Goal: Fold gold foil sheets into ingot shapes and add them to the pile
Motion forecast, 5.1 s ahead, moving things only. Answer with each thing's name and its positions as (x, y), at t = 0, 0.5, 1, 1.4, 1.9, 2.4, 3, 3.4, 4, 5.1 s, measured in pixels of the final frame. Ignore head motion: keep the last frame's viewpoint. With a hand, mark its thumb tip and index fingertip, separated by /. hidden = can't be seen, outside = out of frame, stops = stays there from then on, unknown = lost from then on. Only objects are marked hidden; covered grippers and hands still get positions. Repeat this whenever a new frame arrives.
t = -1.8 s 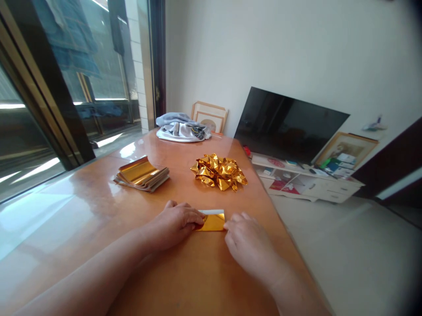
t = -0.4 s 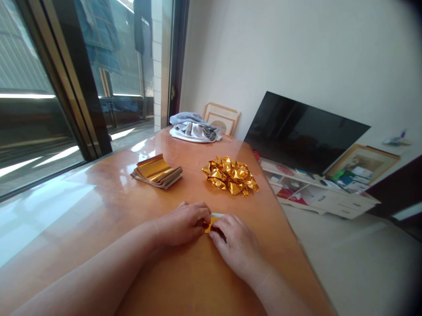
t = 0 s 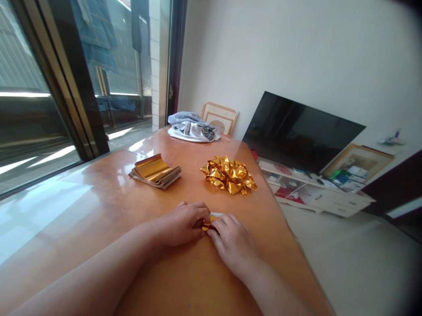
left hand: (202, 232)/(209, 228) (199, 223)/(208, 223) (194, 221)/(207, 216) (198, 220)/(206, 221) (196, 229)/(205, 228) (198, 228)/(207, 227) (199, 226)/(207, 226) (200, 227)/(207, 226) (200, 226)/(207, 224) (206, 225)/(209, 228)
right hand: (211, 230)/(209, 227) (210, 230)/(208, 230) (216, 224)/(215, 220) (217, 222)/(217, 222) (217, 222)/(217, 222) (217, 221)/(218, 222) (219, 222)/(215, 225) (218, 225)/(213, 230) stops

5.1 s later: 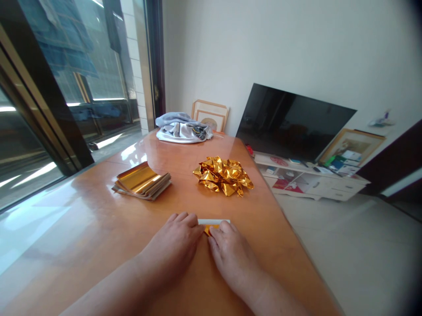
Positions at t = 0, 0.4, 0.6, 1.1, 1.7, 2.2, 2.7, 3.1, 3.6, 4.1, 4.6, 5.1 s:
gold foil sheet: (210, 227) (214, 227) (214, 229) (217, 230) (218, 230) (217, 233) (217, 234) (216, 233) (223, 235) stops
left hand: (200, 239)/(204, 240) (202, 246)/(211, 244) (204, 247)/(206, 251) (206, 247)/(212, 248) (205, 250)/(214, 252) (206, 244)/(211, 250) (200, 236)/(202, 237) (193, 231)/(200, 231) (213, 245)/(213, 249) (214, 245)/(211, 250) (215, 245)/(211, 248) (213, 242)/(213, 247)
right hand: (213, 238)/(210, 241) (217, 240)/(210, 240) (224, 244)/(218, 249) (228, 252)/(216, 248) (229, 256)/(220, 251) (228, 258)/(215, 249) (227, 260)/(214, 249) (227, 259)/(216, 251) (242, 235)/(236, 236) (232, 231)/(234, 236) (233, 227)/(235, 233) (233, 222)/(230, 215)

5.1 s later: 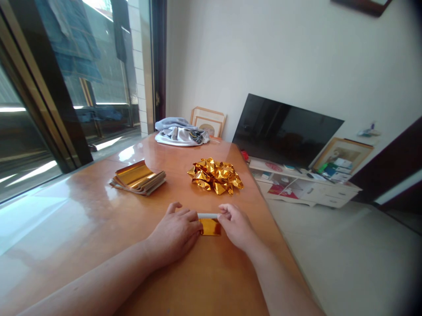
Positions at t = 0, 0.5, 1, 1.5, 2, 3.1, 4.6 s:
gold foil sheet: (210, 225) (209, 224) (209, 228) (210, 234) (210, 234) (210, 233) (205, 227)
left hand: (200, 231)/(199, 236) (197, 227)/(198, 232) (199, 228)/(199, 234) (203, 248)/(205, 241) (206, 250)/(207, 235) (202, 248)/(208, 234) (196, 227)/(199, 230)
right hand: (220, 216)/(219, 210) (214, 218)/(215, 220) (214, 220)/(215, 225) (217, 225)/(216, 221) (216, 224)/(217, 218) (219, 234)/(225, 236) (213, 244)/(213, 247)

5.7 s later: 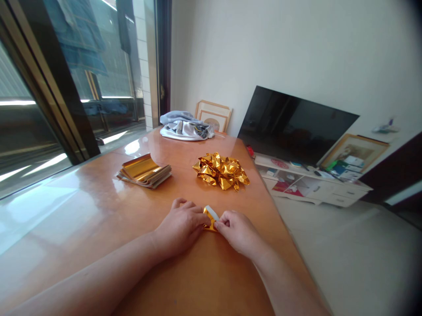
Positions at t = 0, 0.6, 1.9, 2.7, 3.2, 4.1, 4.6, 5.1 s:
right hand: (218, 224)/(222, 230) (226, 219)/(228, 225) (223, 229)/(220, 231) (212, 229)/(219, 229) (207, 229)/(218, 228) (221, 231)/(229, 228) (230, 226)/(231, 227) (219, 225)/(224, 226)

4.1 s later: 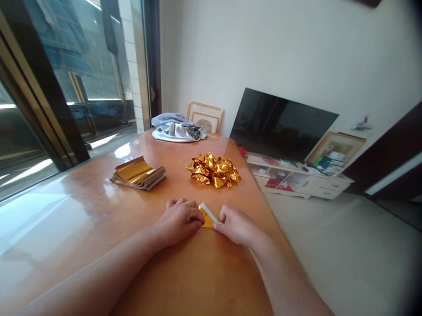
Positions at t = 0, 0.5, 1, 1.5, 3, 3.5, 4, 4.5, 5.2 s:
left hand: (201, 222)/(203, 226) (200, 221)/(203, 225) (199, 221)/(203, 222) (200, 221)/(204, 223) (201, 221)/(206, 222) (201, 222)/(206, 224) (200, 220)/(206, 215) (202, 220)/(208, 220) unknown
right hand: (215, 226)/(223, 224) (224, 221)/(224, 222) (214, 221)/(218, 222) (214, 221)/(218, 220) (216, 222)/(212, 226) (217, 222)/(213, 225) (215, 226)/(212, 229) (218, 215)/(216, 220) (211, 219)/(212, 218)

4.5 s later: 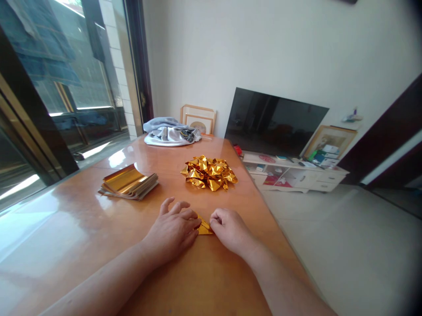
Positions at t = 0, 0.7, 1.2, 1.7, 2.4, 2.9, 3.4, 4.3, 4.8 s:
gold foil sheet: (204, 226) (200, 222) (200, 222) (200, 223) (207, 312) hidden hidden hidden hidden

